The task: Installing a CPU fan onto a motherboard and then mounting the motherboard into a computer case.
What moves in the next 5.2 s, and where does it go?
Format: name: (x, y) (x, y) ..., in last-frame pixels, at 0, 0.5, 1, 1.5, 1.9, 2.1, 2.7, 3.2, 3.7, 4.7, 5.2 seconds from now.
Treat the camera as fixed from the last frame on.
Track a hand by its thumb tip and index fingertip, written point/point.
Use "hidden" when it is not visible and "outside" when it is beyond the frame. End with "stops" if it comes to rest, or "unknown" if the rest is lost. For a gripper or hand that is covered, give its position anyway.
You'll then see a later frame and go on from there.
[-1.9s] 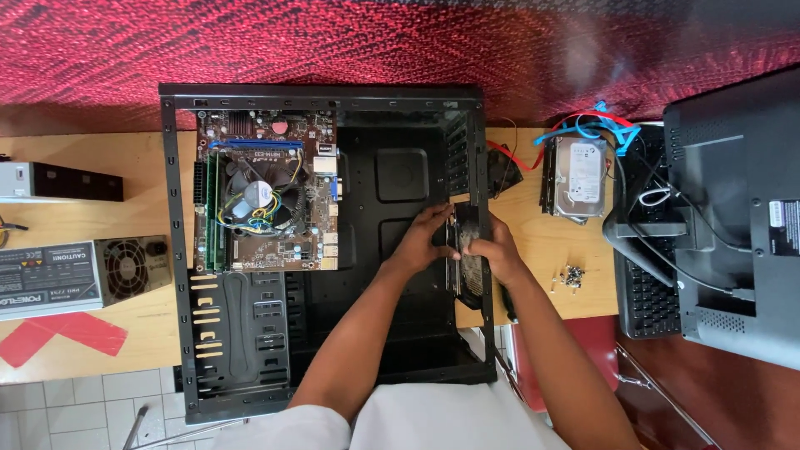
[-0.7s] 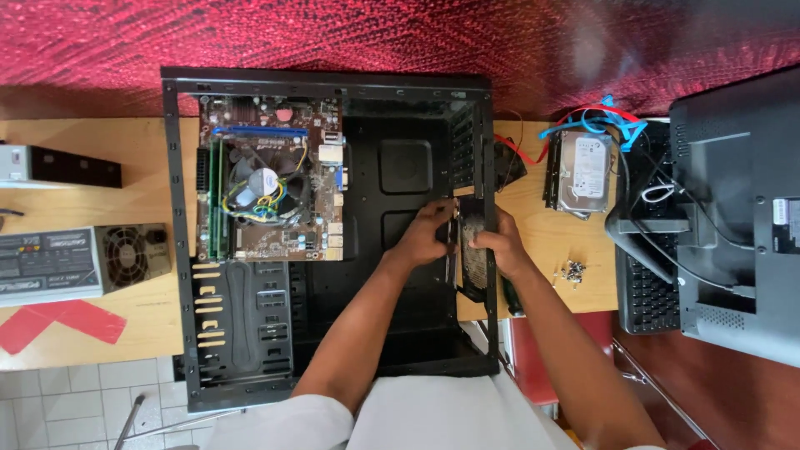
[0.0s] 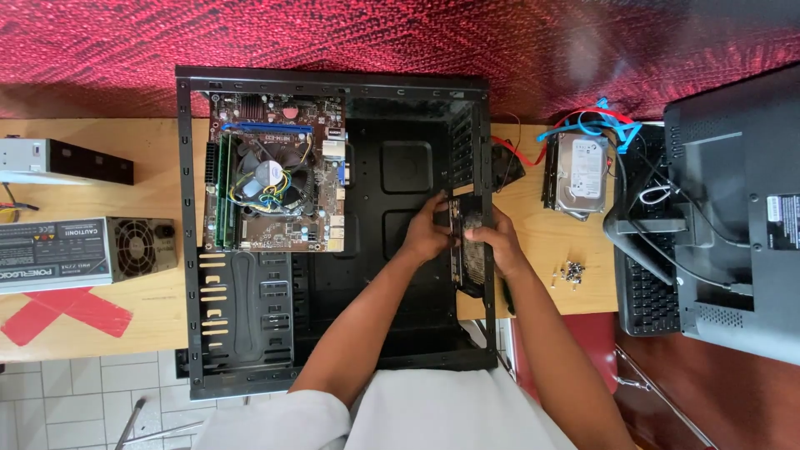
left hand: (461, 243)/(440, 193) (457, 237)/(438, 186) (462, 237)/(453, 198) (455, 236)/(451, 194) (459, 234)/(448, 199) (455, 227)/(443, 193) (449, 228)/(447, 194) (451, 232)/(442, 185) (445, 230)/(433, 196) (453, 273)/(450, 267) (456, 272)/(453, 282)
right hand: (456, 232)/(464, 193) (462, 239)/(458, 202) (467, 238)/(463, 209) (461, 237)/(461, 204) (467, 231)/(463, 210) (490, 245)/(477, 213) (476, 262)/(474, 221) (478, 266)/(469, 225) (470, 269)/(467, 232) (469, 294)/(466, 286) (461, 302)/(456, 312)

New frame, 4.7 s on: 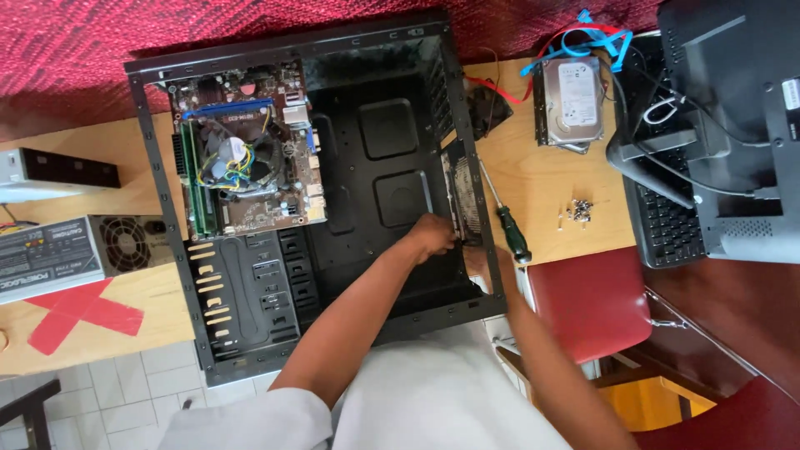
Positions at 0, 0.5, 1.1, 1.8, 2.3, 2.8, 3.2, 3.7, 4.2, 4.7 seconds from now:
left hand: (458, 233)/(455, 228) (458, 230)/(457, 241) (450, 240)/(451, 234) (460, 236)/(455, 227) (463, 231)/(460, 202) (450, 204)/(438, 180) (448, 205)/(429, 167) (439, 200)/(422, 163) (432, 182)/(418, 139) (436, 185)/(409, 143)
right hand: (473, 249)/(470, 242) (464, 258)/(461, 269) (462, 249)/(463, 265) (463, 249)/(464, 262) (460, 233)/(470, 235) (457, 234)/(475, 231) (445, 228)/(462, 203) (446, 232)/(460, 200) (449, 250)/(465, 200) (464, 164)/(470, 134)

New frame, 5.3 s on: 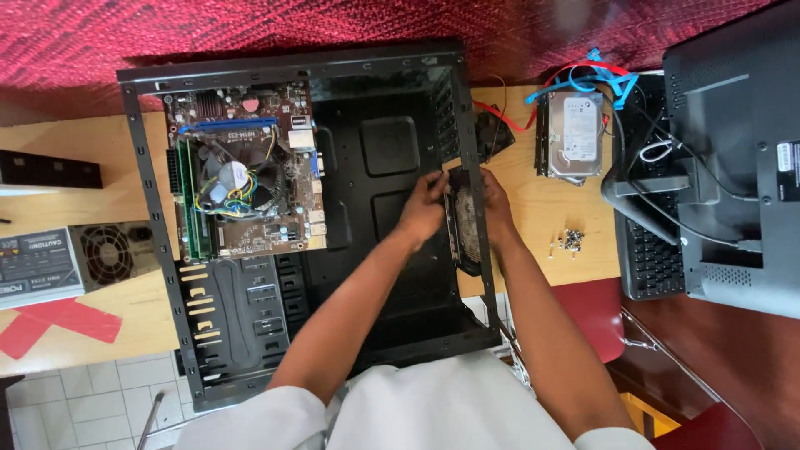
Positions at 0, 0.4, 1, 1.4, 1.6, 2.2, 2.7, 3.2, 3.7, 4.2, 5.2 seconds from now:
left hand: (442, 212)/(440, 174) (439, 207)/(443, 173) (446, 199)/(446, 187) (442, 229)/(436, 209) (444, 240)/(434, 208) (458, 255)/(447, 232) (449, 262)/(444, 248) (447, 254)/(439, 240) (441, 246)/(433, 213) (440, 252)/(434, 230) (455, 249)/(444, 215)
right hand: (470, 188)/(467, 167) (466, 199)/(462, 179) (467, 189)/(459, 172) (471, 230)/(463, 223) (468, 238)/(461, 250) (462, 268)/(465, 238) (461, 272)/(472, 248) (459, 275)/(468, 252) (458, 276)/(465, 250) (460, 289)/(465, 260) (432, 292)/(433, 266)

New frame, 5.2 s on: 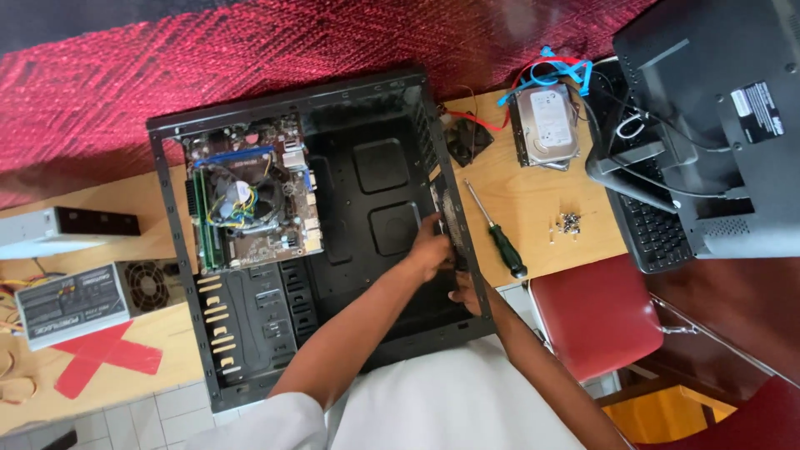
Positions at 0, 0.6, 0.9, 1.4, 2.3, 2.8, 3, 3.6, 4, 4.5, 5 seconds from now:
motherboard with CPU fan: (254, 194) (254, 194) (254, 194) (254, 194) (259, 200) (306, 228) (344, 229) (409, 241) (384, 256) (374, 244) (385, 224)
left hand: (451, 246)/(438, 218) (452, 254)/(441, 221) (451, 252)/(445, 214) (395, 258)/(412, 282) (306, 239)/(288, 229) (345, 283)/(346, 323) (371, 294)/(369, 286) (301, 256)/(331, 238) (347, 266)/(309, 241) (327, 264)/(312, 238) (364, 230)/(324, 214)
right hand: (440, 295)/(439, 271) (443, 277)/(456, 253) (456, 272)/(461, 253) (511, 229)/(504, 225) (460, 267)/(485, 219) (378, 261)/(369, 212) (379, 257)/(387, 216) (467, 254)/(459, 216) (435, 266)/(433, 216) (446, 253)/(446, 209) (478, 242)/(496, 210)

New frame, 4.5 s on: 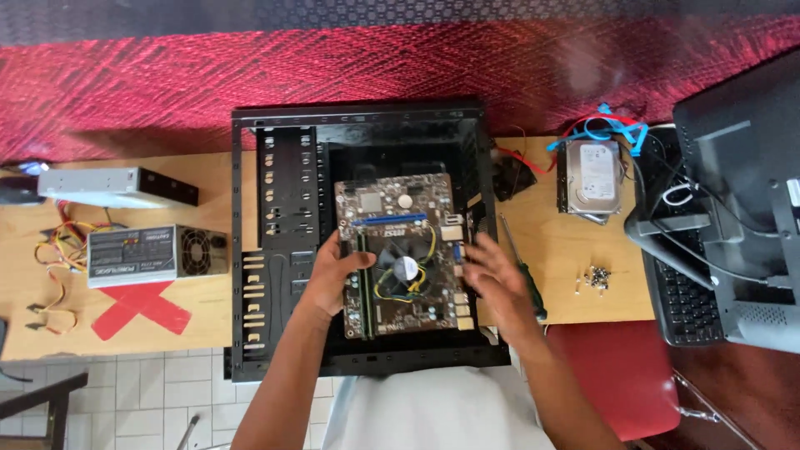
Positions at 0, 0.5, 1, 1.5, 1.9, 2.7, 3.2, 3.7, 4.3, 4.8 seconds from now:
motherboard with CPU fan: (404, 256) (417, 240) (422, 242) (424, 241) (428, 240) (430, 242) (429, 240) (430, 239) stops
left hand: (357, 264)/(349, 239) (398, 240)/(363, 219) (409, 239)/(375, 215) (403, 239)/(373, 220) (407, 240)/(377, 221) (411, 240)/(381, 219) (407, 244)/(397, 217) (414, 236)/(384, 220) (408, 233)/(377, 222) (398, 239)/(384, 243)
right hand: (472, 277)/(480, 236) (504, 273)/(528, 246) (495, 276)/(504, 246) (497, 280)/(502, 250) (497, 278)/(501, 250) (498, 275)/(499, 250) (496, 276)/(499, 249) (494, 275)/(495, 249) (497, 274)/(498, 248) (511, 302)/(500, 294)

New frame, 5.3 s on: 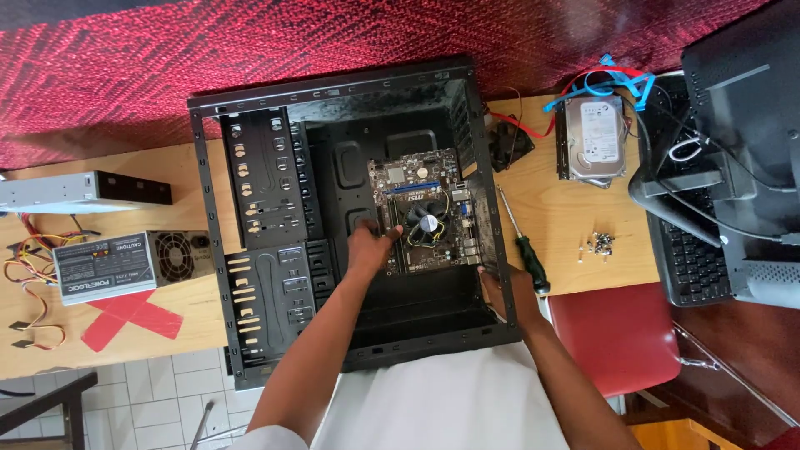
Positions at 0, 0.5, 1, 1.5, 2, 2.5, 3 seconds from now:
left hand: (398, 225)/(372, 228) (400, 230)/(380, 233) (400, 230)/(374, 227) (401, 230)/(375, 224) (397, 223)/(380, 223) (399, 220)/(380, 216) (386, 212)/(384, 211)
right hand: (486, 268)/(493, 290) (485, 270)/(493, 289) (484, 269)/(492, 291) (483, 267)/(493, 291) (475, 268)/(483, 273) (499, 261)/(490, 253) (487, 196)/(476, 187)

